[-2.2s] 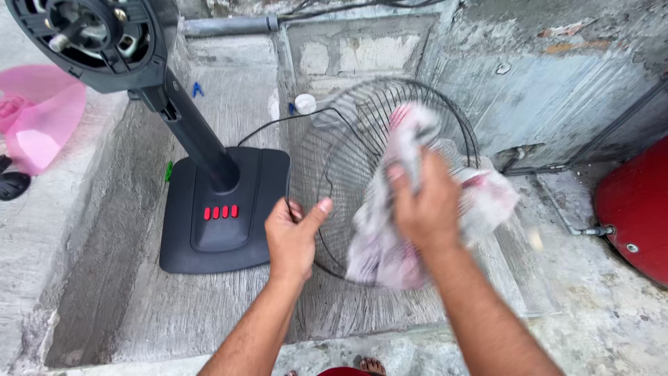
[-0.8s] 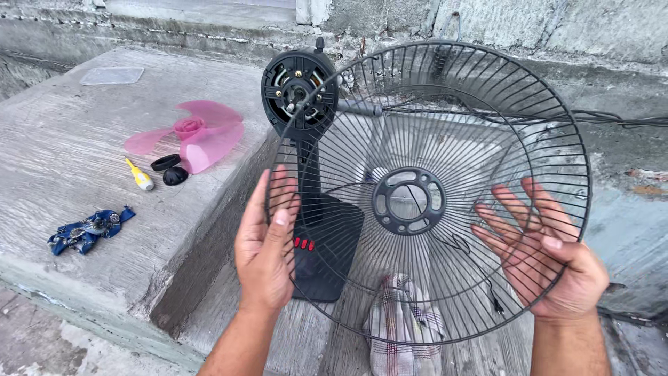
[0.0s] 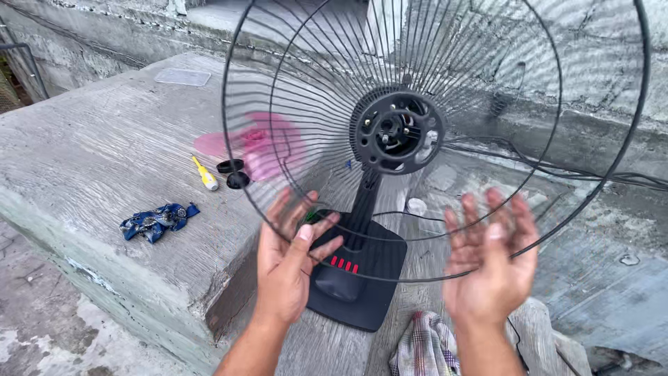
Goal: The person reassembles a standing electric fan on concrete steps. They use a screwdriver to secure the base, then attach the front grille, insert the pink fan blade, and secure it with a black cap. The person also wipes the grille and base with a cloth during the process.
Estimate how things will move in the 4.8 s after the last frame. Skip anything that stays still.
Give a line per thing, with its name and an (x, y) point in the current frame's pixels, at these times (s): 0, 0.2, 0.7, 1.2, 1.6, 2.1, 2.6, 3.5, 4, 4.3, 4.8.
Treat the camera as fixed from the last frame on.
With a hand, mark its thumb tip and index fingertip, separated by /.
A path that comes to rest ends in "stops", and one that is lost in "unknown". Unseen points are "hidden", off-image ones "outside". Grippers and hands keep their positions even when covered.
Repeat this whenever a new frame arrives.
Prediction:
black wire fan grille: (402, 127) (368, 157) (392, 141) (400, 133) (402, 134) (401, 135) (415, 134) (370, 142) (354, 142) (370, 139) (413, 135)
black domed cap: (238, 181) (238, 181) (238, 181) (238, 181) (238, 181) (238, 181) (238, 181) (238, 181) (238, 181) (242, 185) (282, 249)
left hand: (295, 220)/(286, 190) (246, 185)/(244, 167) (276, 92)/(258, 60) (293, 150)/(293, 126) (296, 139)/(298, 116) (297, 138)/(297, 116) (318, 165)/(314, 149) (315, 166)/(311, 141) (312, 166)/(302, 136) (322, 169)/(314, 139) (319, 166)/(321, 150)
right hand: (491, 224)/(511, 198) (497, 235)/(508, 200) (452, 226)/(452, 214) (396, 230)/(399, 221) (385, 226)/(391, 217) (383, 220)/(380, 220) (366, 234)/(365, 230) (287, 237)/(291, 233) (233, 188)/(243, 169) (230, 191)/(244, 170) (273, 259)/(280, 228)

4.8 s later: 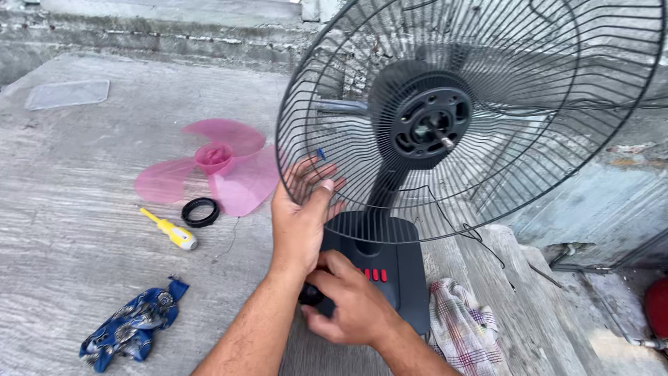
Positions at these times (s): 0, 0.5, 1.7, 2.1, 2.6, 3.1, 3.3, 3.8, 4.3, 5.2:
black domed cap: (310, 295) (466, 183) (448, 150) (440, 148) (443, 148) (258, 246) (246, 255) (228, 270) stops
black plastic ring nut: (200, 212) (200, 212) (200, 212) (200, 212) (200, 212) (200, 212) (200, 212) (200, 220) (326, 187) (498, 157)
left hand: (326, 184)/(318, 161) (324, 168)/(330, 161) (322, 177)/(322, 165) (321, 176)/(322, 165) (319, 175)/(322, 165) (322, 166)/(325, 159) (330, 169)/(335, 160) (333, 169)/(337, 159) (336, 173)/(328, 160) (337, 171)/(339, 161)
right hand: (308, 313)/(302, 274) (447, 196)/(485, 165) (434, 163)/(465, 139) (428, 161)/(454, 140) (426, 175)/(477, 143) (269, 280)/(284, 224) (209, 279)/(202, 254) (228, 218)/(218, 214) (312, 227)/(354, 166) (458, 178)/(548, 137)

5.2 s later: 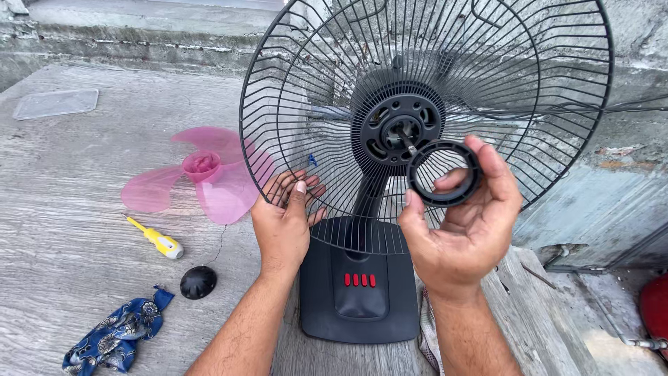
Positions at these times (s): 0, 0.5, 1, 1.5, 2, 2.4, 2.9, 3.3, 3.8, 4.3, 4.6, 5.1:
black plastic ring nut: (444, 172) (402, 146) (402, 146) (403, 143) (404, 139) (404, 144) (407, 139) (404, 139) (402, 142) stops
right hand: (413, 192)/(491, 152) (376, 160)/(442, 114) (381, 161)/(421, 111) (386, 165)/(402, 119) (385, 169)/(443, 136) (383, 166)/(423, 120) (388, 168)/(435, 141) (382, 159)/(416, 135) (375, 166)/(435, 126) (382, 165)/(431, 125) (381, 171)/(429, 144) (382, 169)/(433, 131)

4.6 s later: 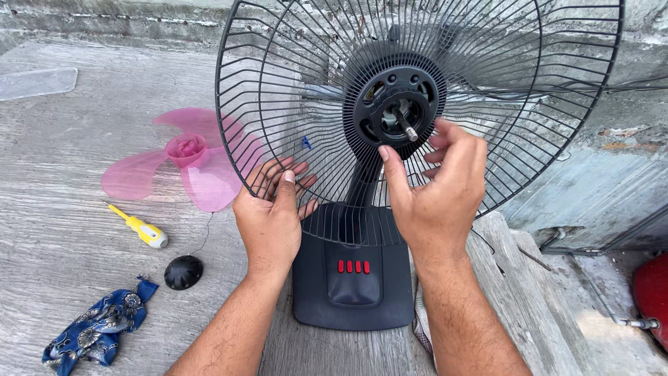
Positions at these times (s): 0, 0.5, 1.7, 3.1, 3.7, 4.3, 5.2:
right hand: (381, 151)/(434, 120) (382, 149)/(439, 106) (390, 159)/(447, 107) (383, 150)/(431, 76) (375, 134)/(432, 97) (373, 145)/(422, 71) (378, 142)/(421, 83)

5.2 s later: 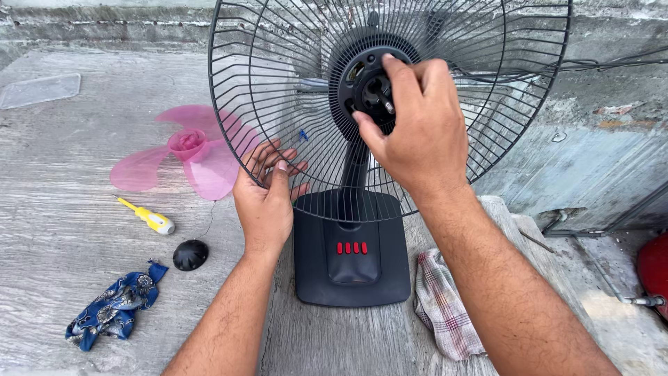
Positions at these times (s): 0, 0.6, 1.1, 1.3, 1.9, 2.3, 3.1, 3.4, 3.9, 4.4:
black wire fan grille: (378, 86) (376, 91) (368, 107) (369, 105) (371, 102) (371, 88) (385, 89) (384, 89) (385, 82) (398, 83)
black plastic ring nut: (382, 96) (378, 94) (372, 103) (369, 103) (376, 99) (373, 93) (386, 98) (384, 97) (384, 90) (398, 90)
left hand: (281, 162)/(275, 143) (281, 161)/(275, 140) (277, 159)/(273, 140) (278, 158)/(274, 139) (277, 157)/(275, 139) (280, 157)/(276, 138) (284, 162)/(285, 144) (284, 163)/(285, 147) (289, 159)/(284, 138) (148, 168)/(135, 151)
right hand: (360, 118)/(392, 60) (363, 118)/(394, 68) (359, 110)/(387, 90) (372, 122)/(385, 102) (361, 109)/(390, 82) (368, 112)/(377, 68) (364, 101)/(404, 73) (356, 91)/(405, 73) (376, 120)/(415, 78) (233, 256)/(232, 236)

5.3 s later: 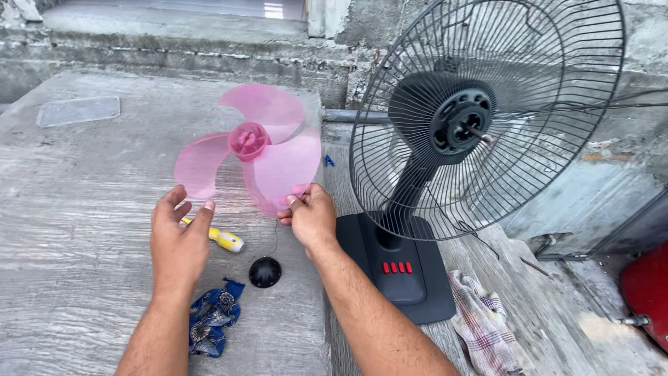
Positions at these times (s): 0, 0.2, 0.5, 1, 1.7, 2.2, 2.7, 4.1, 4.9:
pink fan blade: (249, 142) (229, 132) (177, 154) (222, 280) outside (591, 216) (576, 165) (509, 155) (521, 165)
left hand: (210, 202)/(182, 187) (194, 192)/(140, 189) (264, 222)/(148, 173) (290, 345)/(203, 271) outside/(575, 371) (491, 229)/(482, 184) (499, 163)/(522, 144) (458, 92)/(481, 121) (496, 163)/(457, 49)
right hand: (292, 196)/(294, 188) (288, 196)/(288, 190) (286, 218)/(289, 212) (364, 300)/(357, 302) outside/(651, 373) (549, 241)/(631, 181) (519, 188)/(584, 146) (486, 189)/(550, 129) (548, 182)/(550, 169)

